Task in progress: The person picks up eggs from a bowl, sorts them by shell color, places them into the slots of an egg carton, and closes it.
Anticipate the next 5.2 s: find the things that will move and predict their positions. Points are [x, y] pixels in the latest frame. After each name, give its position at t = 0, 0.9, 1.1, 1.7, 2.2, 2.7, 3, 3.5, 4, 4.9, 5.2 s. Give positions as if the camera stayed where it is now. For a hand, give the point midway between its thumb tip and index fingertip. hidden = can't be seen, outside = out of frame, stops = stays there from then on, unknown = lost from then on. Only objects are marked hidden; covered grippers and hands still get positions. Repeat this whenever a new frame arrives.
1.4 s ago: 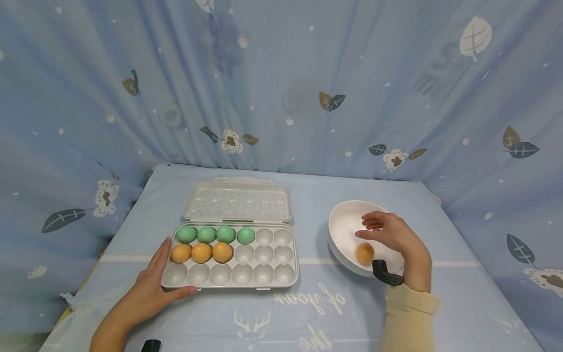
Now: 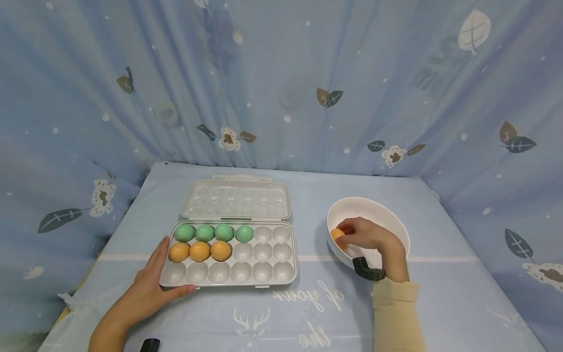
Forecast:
orange egg: [338, 238] [320, 218] [309, 216] [271, 227] [246, 244] [243, 252] stops
right hand: [334, 240] [316, 217] [305, 215] [267, 228] [241, 247] [237, 254] [237, 253] [260, 196] [276, 189] [283, 165] [287, 167]

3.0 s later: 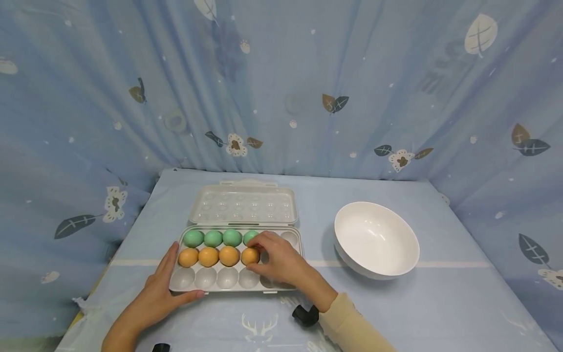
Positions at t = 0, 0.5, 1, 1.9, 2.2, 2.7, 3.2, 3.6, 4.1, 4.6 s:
white plastic egg carton lid: [245, 205] [245, 205] [244, 206] [243, 194] [241, 196] [236, 214] [235, 248] [239, 256] stops
left hand: [186, 266] [186, 266] [186, 267] [185, 267] [183, 267] [183, 266] [164, 260] [208, 270] [215, 277] [215, 275]
right hand: [245, 257] [267, 201] [283, 193] [290, 169] [293, 171] [290, 212] [282, 258] [260, 276] [251, 277] [251, 276]

